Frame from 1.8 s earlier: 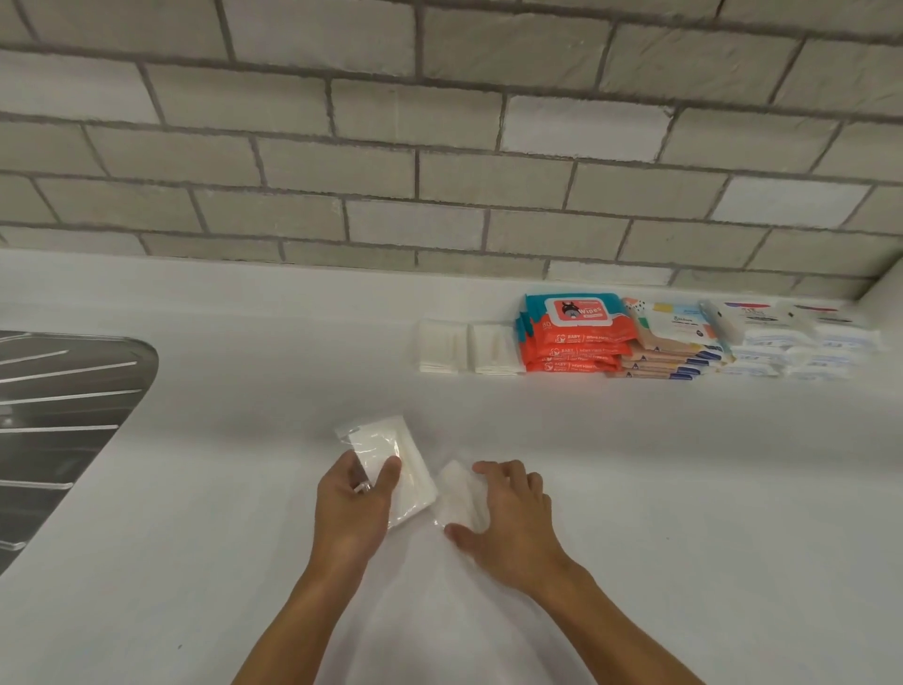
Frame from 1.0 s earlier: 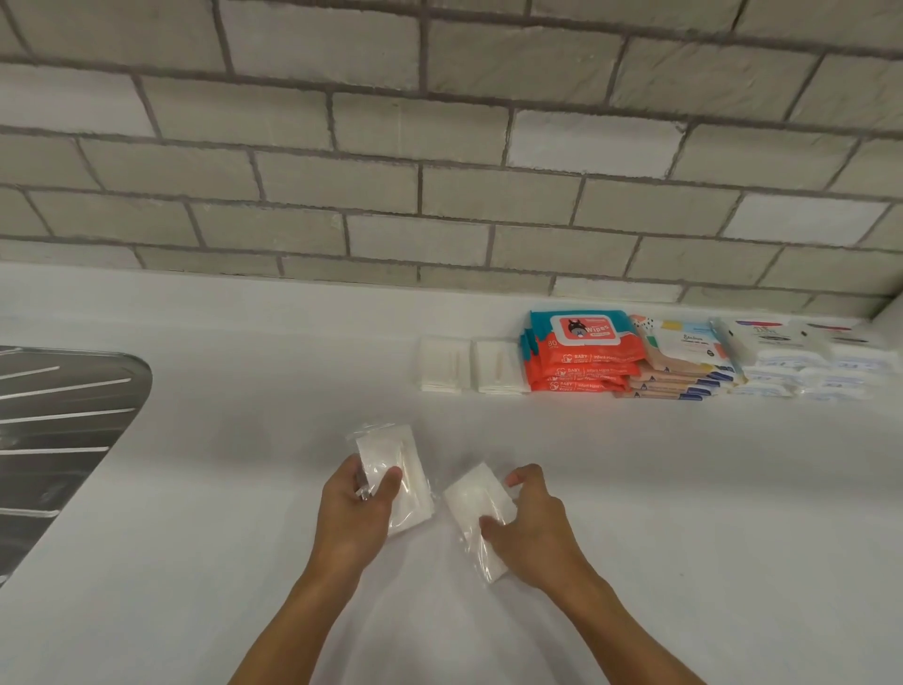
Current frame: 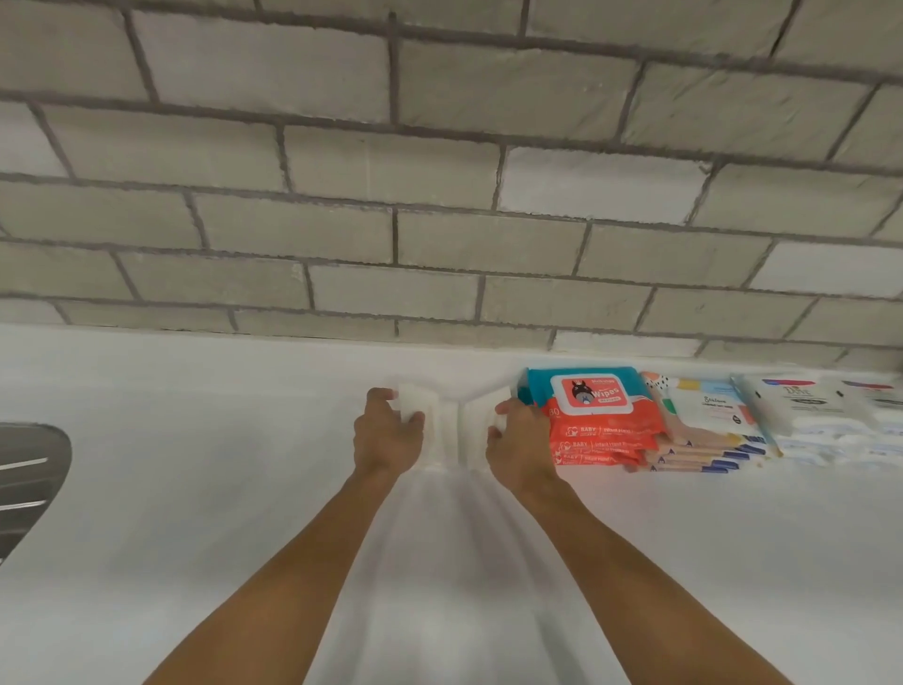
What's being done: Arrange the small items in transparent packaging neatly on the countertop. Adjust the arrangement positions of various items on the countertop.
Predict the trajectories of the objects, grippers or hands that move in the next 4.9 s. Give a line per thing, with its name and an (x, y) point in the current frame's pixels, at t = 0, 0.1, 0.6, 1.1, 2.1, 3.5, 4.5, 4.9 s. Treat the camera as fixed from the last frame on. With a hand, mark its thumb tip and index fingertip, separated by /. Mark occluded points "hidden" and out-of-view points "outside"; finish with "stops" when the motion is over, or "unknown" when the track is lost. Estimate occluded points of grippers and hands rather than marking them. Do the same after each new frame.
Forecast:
white tissue packet in clear wrap: (419, 421) (420, 420) (429, 429) (430, 429) (379, 428) (187, 423) stops
white tissue packet in clear wrap: (485, 421) (483, 422) (482, 428) (477, 427) (421, 427) (242, 421) stops
left hand: (419, 411)/(391, 394) (420, 414)/(391, 396) (422, 417)/(385, 397) (433, 426)/(422, 410) (379, 420)/(378, 417) (183, 417)/(179, 395) (346, 407)/(346, 382) (543, 444)/(517, 403)
right hand: (494, 422)/(502, 402) (492, 430)/(496, 408) (477, 443)/(485, 420) (468, 435)/(488, 409) (424, 419)/(436, 415) (237, 418)/(266, 393) (405, 435)/(410, 430) (592, 444)/(614, 440)

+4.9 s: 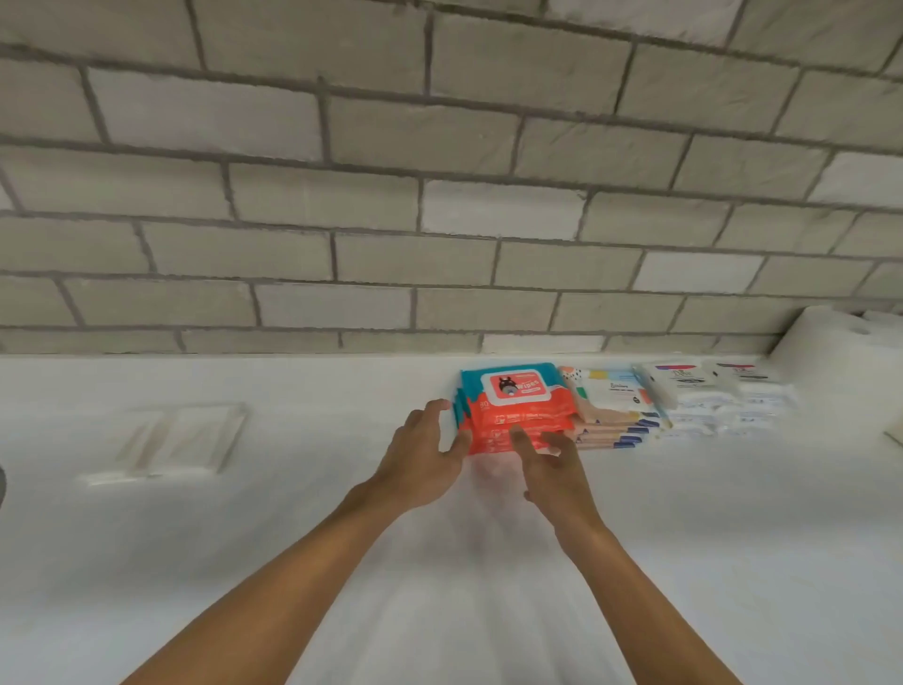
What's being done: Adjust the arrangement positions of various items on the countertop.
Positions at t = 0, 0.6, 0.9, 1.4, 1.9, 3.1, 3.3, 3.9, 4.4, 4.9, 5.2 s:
stack of red and teal wipes packs: (516, 407) (518, 406) (515, 407) (478, 407) (405, 412) (324, 413) (315, 414) (312, 413) (311, 413) (319, 413) (319, 412)
left hand: (471, 426)/(450, 395) (513, 380)/(468, 374) (511, 383)/(468, 377) (475, 383)/(440, 380) (395, 387)/(361, 379) (306, 385)/(289, 381) (293, 386)/(275, 379) (279, 384)/(249, 377) (279, 386)/(259, 390) (281, 382)/(258, 383) (265, 380)/(242, 382)
right hand: (510, 420)/(532, 420) (552, 391)/(541, 399) (542, 401)/(537, 411) (504, 403)/(496, 419) (423, 409)/(422, 429) (351, 401)/(362, 423) (342, 403)/(354, 426) (334, 399)/(343, 428) (339, 399)/(359, 406) (340, 397)/(363, 403) (345, 395)/(369, 399)

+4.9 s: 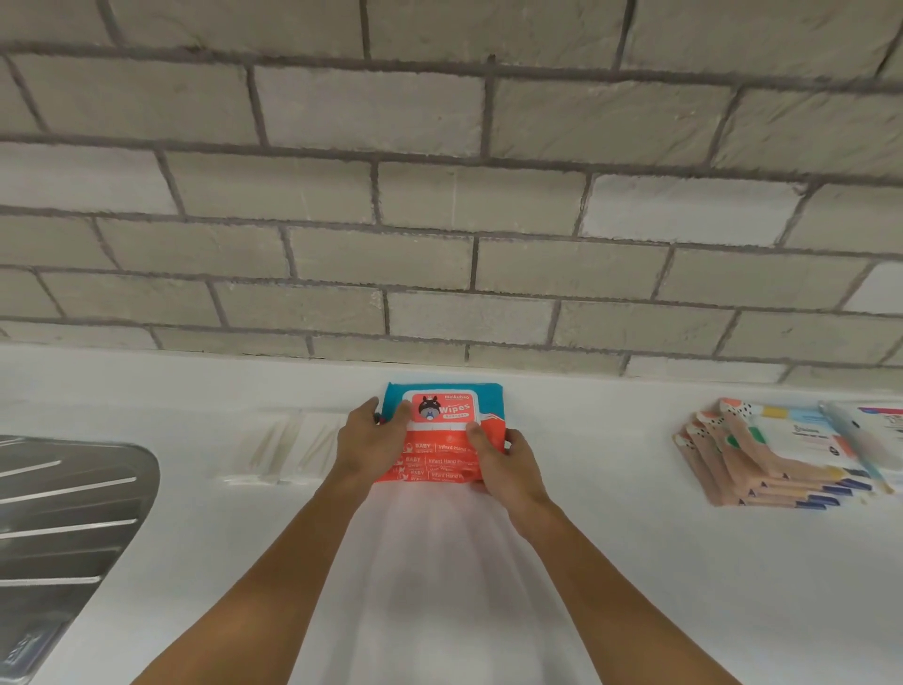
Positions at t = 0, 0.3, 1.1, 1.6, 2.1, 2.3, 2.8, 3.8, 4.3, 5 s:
stack of pastel patterned wipes packs: (777, 452) (777, 452) (777, 452) (780, 453) (761, 449) (755, 449) (728, 450) (633, 444) (592, 442) (590, 444)
left hand: (408, 397)/(380, 394) (393, 395)/(365, 393) (665, 448)/(650, 430) (819, 462)/(749, 433) (784, 446)/(743, 415) (778, 451)/(748, 420) (745, 439)/(726, 420) (611, 433)/(592, 415) (561, 430)/(560, 413) (557, 457)/(536, 434)
right hand: (469, 419)/(487, 425) (475, 418)/(494, 421) (778, 488)/(759, 493) outside/(877, 522) (854, 476)/(843, 492) (832, 471)/(822, 487) (804, 462)/(798, 481) (682, 435)/(671, 441) (627, 434)/(621, 444) (680, 455)/(678, 446)

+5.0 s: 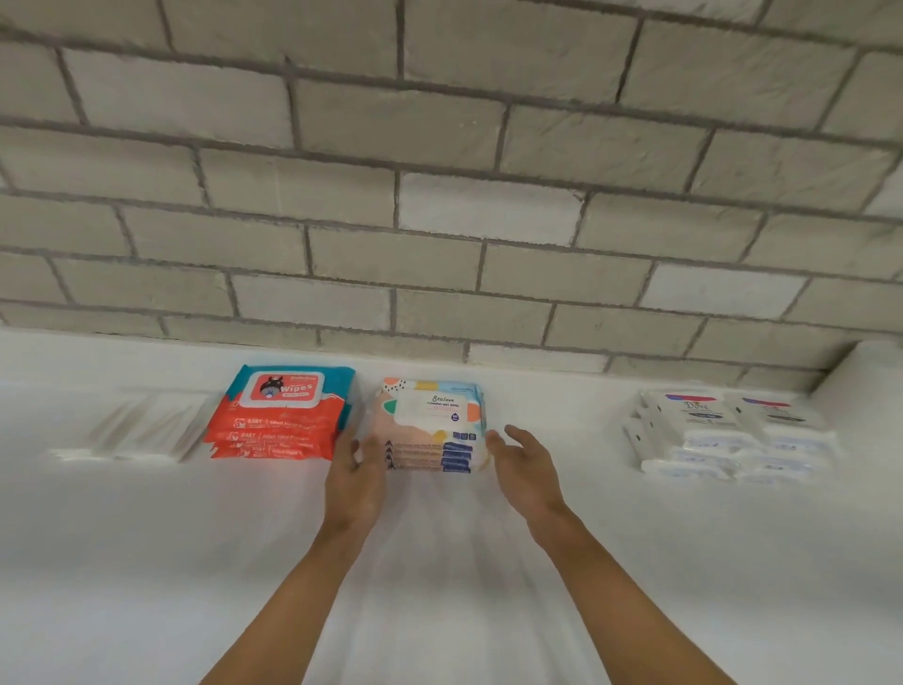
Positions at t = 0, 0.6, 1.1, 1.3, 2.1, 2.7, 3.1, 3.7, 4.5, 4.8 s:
stack of white Dove wipes packs: (687, 431) (687, 431) (687, 431) (694, 432) (672, 428) (625, 426) (589, 424) (565, 419) (590, 424) (590, 424)
left hand: (376, 430)/(367, 411) (532, 475)/(538, 466) (727, 426)/(671, 412) (721, 399)/(655, 397) (695, 407)/(671, 411) (619, 406)/(621, 407) (574, 416)/(585, 409) (550, 407)/(549, 402) (618, 399)/(644, 399) (729, 428)/(751, 448)
right hand: (490, 430)/(503, 425) (661, 510)/(648, 499) (798, 460)/(753, 487) (783, 436)/(733, 470) (728, 427)/(704, 438) (672, 424)/(647, 439) (625, 420)/(602, 438) (595, 419)/(578, 446) (680, 474)/(656, 495) (785, 495)/(763, 512)

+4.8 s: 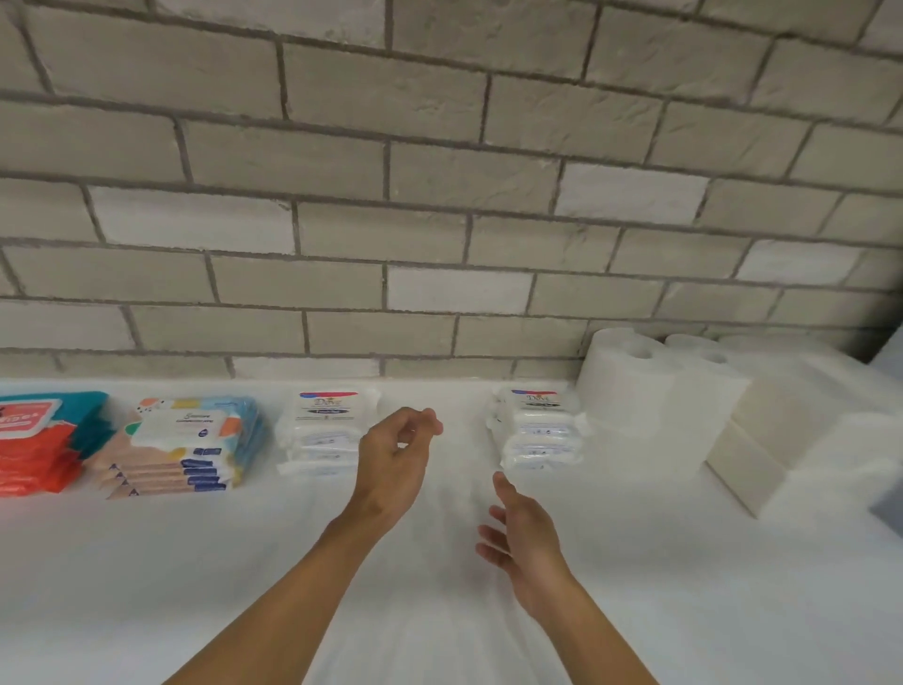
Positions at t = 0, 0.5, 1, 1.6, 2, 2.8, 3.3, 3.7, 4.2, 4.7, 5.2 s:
stack of white Dove wipes packs: (327, 429) (327, 429) (327, 429) (327, 429) (327, 429) (334, 429) (335, 430) (308, 432) stops
stack of white Dove wipes packs: (539, 427) (539, 427) (534, 421) (468, 424) (454, 425) (425, 426) stops
stack of two toilet paper rolls: (625, 398) (625, 398) (625, 398) (625, 398) (625, 398) (625, 398) (625, 398) (625, 398) (625, 398) (627, 393) (593, 396)
left hand: (426, 415)/(443, 431) (531, 400)/(504, 391) (532, 400)/(520, 388) (465, 403)/(443, 390) (413, 381)/(400, 375) (327, 403)/(302, 407) (322, 399)/(287, 398) (403, 385)/(375, 361) (619, 381)/(574, 362) (659, 407)/(593, 377) (612, 410)/(553, 382)
right hand: (497, 474)/(494, 493) (576, 425)/(561, 454) (565, 416)/(550, 429) (495, 416)/(488, 442) (489, 411)/(484, 452) (441, 408)/(447, 409) (439, 408)/(458, 403) (545, 410)/(545, 410) (657, 422)/(659, 427) (644, 426)/(653, 403) (613, 429)/(611, 408)

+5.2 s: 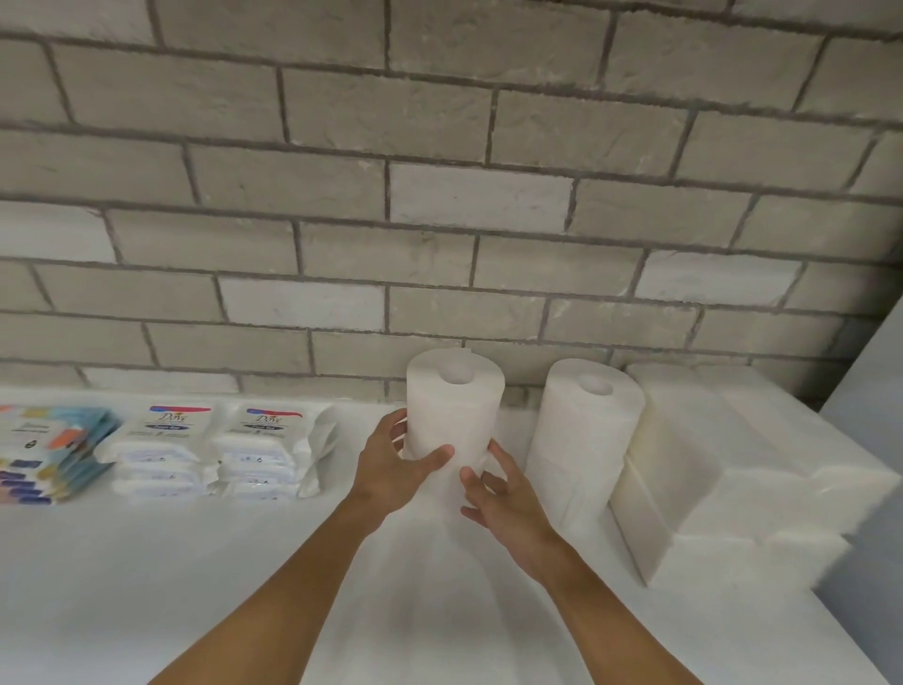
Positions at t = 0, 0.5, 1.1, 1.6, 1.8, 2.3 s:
stack of two toilet paper rolls: (453, 427) (404, 425) stops
stack of two toilet paper rolls: (583, 439) (583, 439) (583, 439) (587, 434) (585, 432) (537, 431)
left hand: (456, 444)/(411, 408) (406, 453)/(360, 406) (450, 427)/(406, 398) (572, 443)/(534, 404) (585, 441)/(546, 405) (522, 440)/(506, 412)
right hand: (460, 467)/(481, 440) (409, 464)/(435, 437) (520, 478)/(515, 466) (585, 452)/(620, 436) (585, 437)/(620, 419) (530, 439)/(567, 425)

